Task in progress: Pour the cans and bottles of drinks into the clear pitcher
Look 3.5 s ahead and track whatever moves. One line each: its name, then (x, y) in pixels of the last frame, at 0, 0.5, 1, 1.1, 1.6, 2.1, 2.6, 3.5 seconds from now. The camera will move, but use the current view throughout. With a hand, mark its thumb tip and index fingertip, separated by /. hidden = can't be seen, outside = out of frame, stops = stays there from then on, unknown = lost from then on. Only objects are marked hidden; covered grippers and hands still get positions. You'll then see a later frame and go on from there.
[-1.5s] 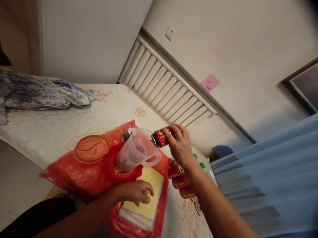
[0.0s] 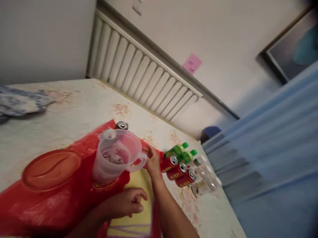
red drink can: (186, 178) (186, 178) (191, 178) (191, 179) (184, 174) (158, 146) (142, 141) (138, 141)
left hand: (142, 212)/(147, 202) (144, 210)/(147, 203) (144, 211)/(147, 203) (144, 211)/(147, 203) (141, 212)/(146, 203) (137, 216)/(145, 204) (136, 217)/(143, 204) (136, 218)/(142, 206)
right hand: (147, 157)/(149, 150) (189, 188)/(193, 184) (184, 179)/(188, 176) (184, 180)/(188, 177) (176, 177)/(184, 167) (161, 151)/(164, 135) (155, 139)/(148, 127) (151, 136)/(140, 127)

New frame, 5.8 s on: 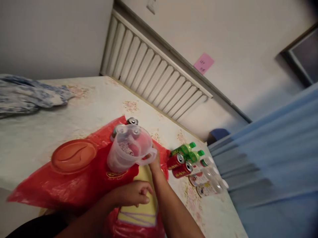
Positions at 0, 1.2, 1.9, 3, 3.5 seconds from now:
red drink can: (182, 171) (184, 176) (170, 142) (153, 135) (152, 134)
right hand: (143, 145)/(147, 140) (179, 176)/(186, 172) (170, 148)/(173, 134) (161, 133)/(154, 123) (160, 132)/(152, 123)

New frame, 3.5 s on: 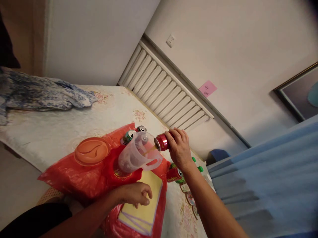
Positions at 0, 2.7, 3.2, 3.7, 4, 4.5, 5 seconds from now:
red drink can: (163, 141) (150, 135) stops
red drink can: (174, 175) (174, 175) (174, 175) (176, 175) (176, 176) (179, 161) (165, 144)
right hand: (169, 141)/(164, 132) (154, 153)/(158, 147) (176, 179)/(181, 178) (171, 175)/(177, 174) (171, 177)/(175, 175) (176, 164)/(183, 155) (170, 148)/(171, 136)

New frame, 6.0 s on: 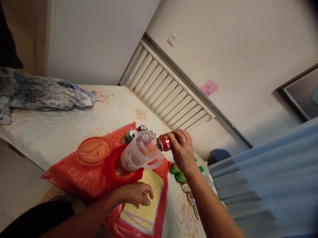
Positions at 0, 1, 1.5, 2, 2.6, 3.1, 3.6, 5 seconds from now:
red drink can: (165, 142) (168, 142) (158, 144) (151, 147) stops
left hand: (147, 208)/(153, 202) (146, 207)/(152, 201) (148, 208)/(153, 202) (150, 204)/(153, 199) (147, 196)/(145, 199) (144, 197)/(144, 198) (155, 191)/(156, 179) (155, 193)/(156, 182)
right hand: (172, 142)/(166, 133) (166, 147)/(170, 135) unknown

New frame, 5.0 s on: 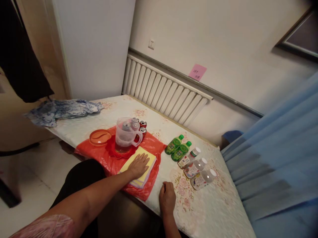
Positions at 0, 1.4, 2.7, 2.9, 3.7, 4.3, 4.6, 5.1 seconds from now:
clear plastic bottle with white label: (204, 180) (204, 180) (204, 180) (204, 180) (204, 178) (196, 180) (177, 183) (163, 182)
white bottle cap: (213, 173) (213, 173) (213, 173) (213, 173) (213, 172) (206, 173) (185, 175) (165, 172)
left hand: (147, 166)/(149, 159) (145, 168)/(146, 160) (143, 167)/(146, 159) (143, 167)/(146, 159) (144, 166)/(146, 159) (144, 165)/(146, 159) (153, 165)/(155, 158) (163, 176)/(170, 173)
right hand: (165, 186)/(163, 184) (164, 186)/(163, 185) (165, 185)/(163, 184) (166, 186)/(163, 184) (202, 182)/(212, 183) (192, 180)/(197, 181) (172, 185)/(178, 180) (158, 187)/(163, 177)

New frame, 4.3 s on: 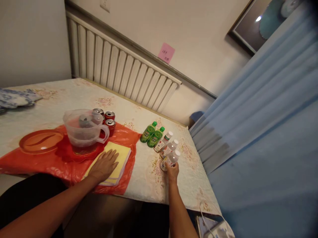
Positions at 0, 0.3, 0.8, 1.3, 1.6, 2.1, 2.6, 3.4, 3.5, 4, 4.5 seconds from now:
clear plastic bottle with white label: (170, 161) (153, 170) (137, 174) (129, 170) (127, 169) (126, 160) (118, 123) (112, 110) (111, 108) (106, 109) (114, 121)
white bottle cap: (177, 153) (160, 160) (138, 166) (123, 159) (114, 157) (100, 153) (95, 164) (96, 165) (96, 165) (96, 165) (93, 165)
left hand: (116, 162)/(119, 155) (127, 159)/(128, 151) (138, 169)/(144, 164) (130, 161)/(127, 160) (123, 165)/(129, 163) (110, 153)/(107, 156) (107, 163)/(106, 165) (108, 165)/(107, 164) (108, 165)/(107, 164) (108, 166)/(108, 164) (106, 164)/(107, 163)
right hand: (166, 162)/(171, 161) (149, 173)/(154, 166) (134, 180)/(138, 169) (128, 175)/(131, 162) (125, 173)/(129, 162) (125, 165)/(129, 154) (128, 129)/(123, 117) (115, 110)/(107, 105) (111, 109)/(104, 105) (106, 111)/(99, 107) (117, 128)/(116, 118)

